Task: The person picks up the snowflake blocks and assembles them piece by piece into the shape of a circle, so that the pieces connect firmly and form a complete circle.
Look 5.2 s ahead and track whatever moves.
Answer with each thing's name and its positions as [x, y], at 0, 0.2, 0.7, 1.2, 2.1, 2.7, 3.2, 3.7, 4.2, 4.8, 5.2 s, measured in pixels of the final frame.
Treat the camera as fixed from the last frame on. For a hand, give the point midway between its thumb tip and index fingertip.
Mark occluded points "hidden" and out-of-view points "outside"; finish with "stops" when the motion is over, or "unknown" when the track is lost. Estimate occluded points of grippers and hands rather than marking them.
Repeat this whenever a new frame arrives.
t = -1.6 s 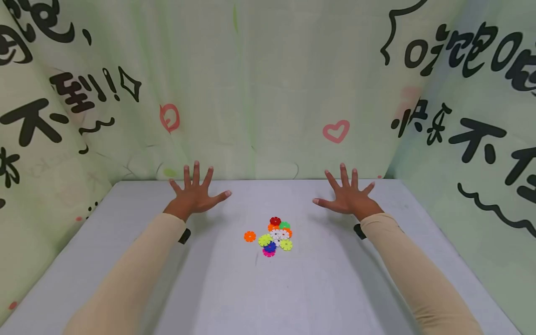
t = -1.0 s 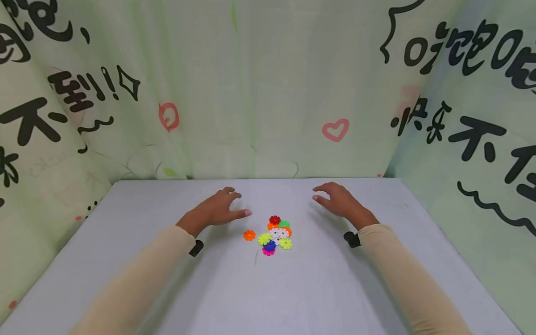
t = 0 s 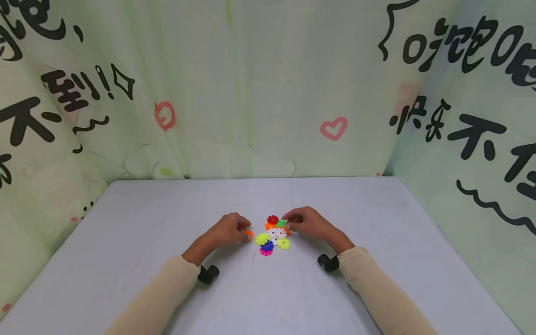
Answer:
orange snowflake block: [249, 234] [248, 235] [250, 237] [250, 236] [263, 226] [266, 224] [264, 223] [262, 225] [262, 222] stops
white snowflake block: [281, 233] [281, 233] [281, 234] [282, 230] [280, 224] [277, 221] [274, 221] [270, 221] [269, 216] stops
left hand: [258, 231] [258, 232] [258, 236] [259, 235] [269, 221] stops
right hand: [292, 223] [290, 225] [287, 229] [288, 229] [288, 220] [286, 217] [282, 217] [280, 220] [283, 219] [279, 237] [282, 230]

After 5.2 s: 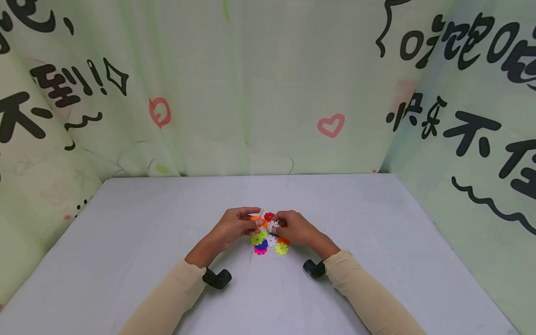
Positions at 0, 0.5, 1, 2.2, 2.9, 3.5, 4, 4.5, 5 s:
orange snowflake block: [255, 219] [254, 220] [257, 223] [259, 228] [257, 228] [256, 231] [242, 223] [242, 230] [242, 234]
white snowflake block: [262, 215] [260, 217] [263, 219] [262, 219] [260, 218] [258, 220] [246, 214] [246, 220] hidden
white snowflake block: [273, 226] [275, 215] [272, 210] [270, 212] [267, 212] [266, 214] [252, 211] [251, 213] [252, 217]
left hand: [268, 215] [267, 219] [270, 221] [272, 218] [270, 217] [268, 215] [257, 206] stops
right hand: [279, 227] [282, 211] [281, 207] [279, 209] [276, 209] [279, 211] [286, 231] [285, 243] [285, 244]

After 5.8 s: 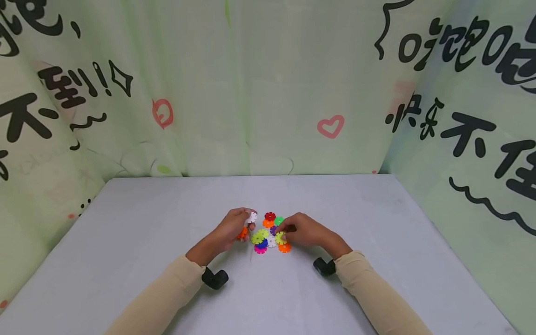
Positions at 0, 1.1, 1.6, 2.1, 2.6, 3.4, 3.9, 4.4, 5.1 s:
yellow-green snowflake block: [281, 238] [270, 216] [268, 217] [264, 218] [264, 217] [255, 218] [256, 221] [256, 220] [258, 216]
green snowflake block: [279, 221] hidden hidden hidden hidden [279, 220] [280, 220] [279, 217] [274, 208]
right hand: [286, 234] [280, 214] [279, 214] [274, 216] [279, 218] [287, 216] [285, 220] [287, 214] [282, 204]

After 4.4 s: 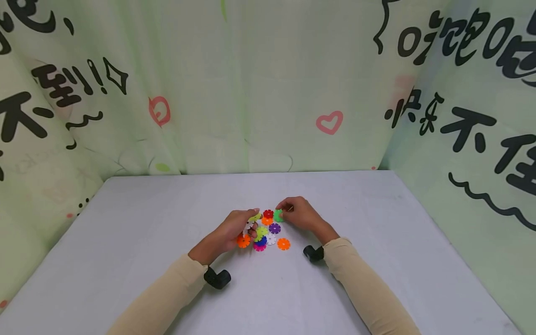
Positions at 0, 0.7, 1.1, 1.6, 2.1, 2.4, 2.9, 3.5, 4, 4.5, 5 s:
green snowflake block: [278, 215] [273, 206] [270, 205] [268, 207] [266, 208] [263, 210] [256, 210] [254, 210] [252, 212] [252, 215] [256, 218]
right hand: [286, 211] [281, 202] [279, 201] [278, 203] [275, 206] [273, 207] [278, 213] [283, 222] [280, 227] [282, 225] [279, 217]

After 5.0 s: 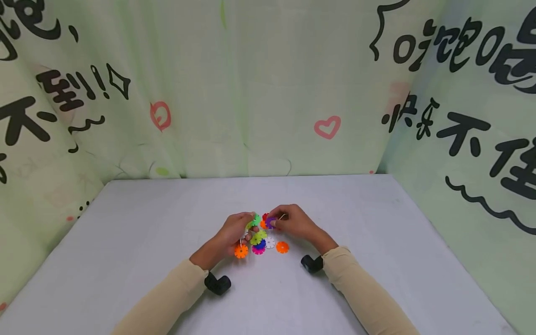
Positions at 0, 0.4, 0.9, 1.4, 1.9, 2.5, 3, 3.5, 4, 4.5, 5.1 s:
orange snowflake block: [241, 251] [242, 252] [244, 251] [245, 251] [247, 252] [245, 252] [253, 253] [255, 253] [255, 256] [257, 258] [257, 261]
white snowflake block: [242, 241] [243, 242] [245, 242] [246, 242] [247, 243] [244, 242] [248, 246] [249, 246] [249, 248] [252, 252] [252, 253]
purple snowflake block: [271, 221] [269, 222] [269, 216] [268, 216] [266, 218] [265, 215] [254, 213] [252, 214] [253, 216] [256, 218] [258, 221]
white snowflake block: [271, 242] [271, 242] [271, 242] [271, 242] [271, 242] [271, 242] [271, 242] [270, 243] [270, 244] [272, 237] [270, 217]
right hand: [278, 220] [278, 219] [278, 214] [277, 217] [276, 220] [276, 214] [278, 232] [275, 239] [276, 242] [278, 234] [278, 215]

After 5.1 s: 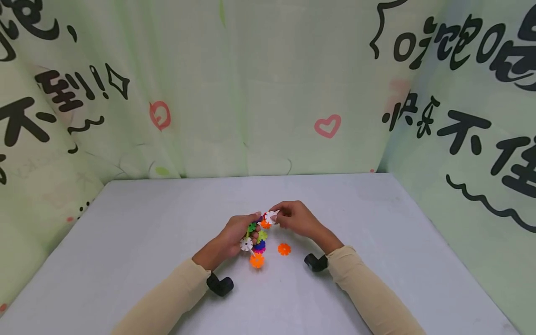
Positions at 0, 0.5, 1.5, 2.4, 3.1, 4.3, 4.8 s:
white snowflake block: [271, 217] [268, 216] [267, 213] [259, 213] [257, 213] [255, 216] [258, 218]

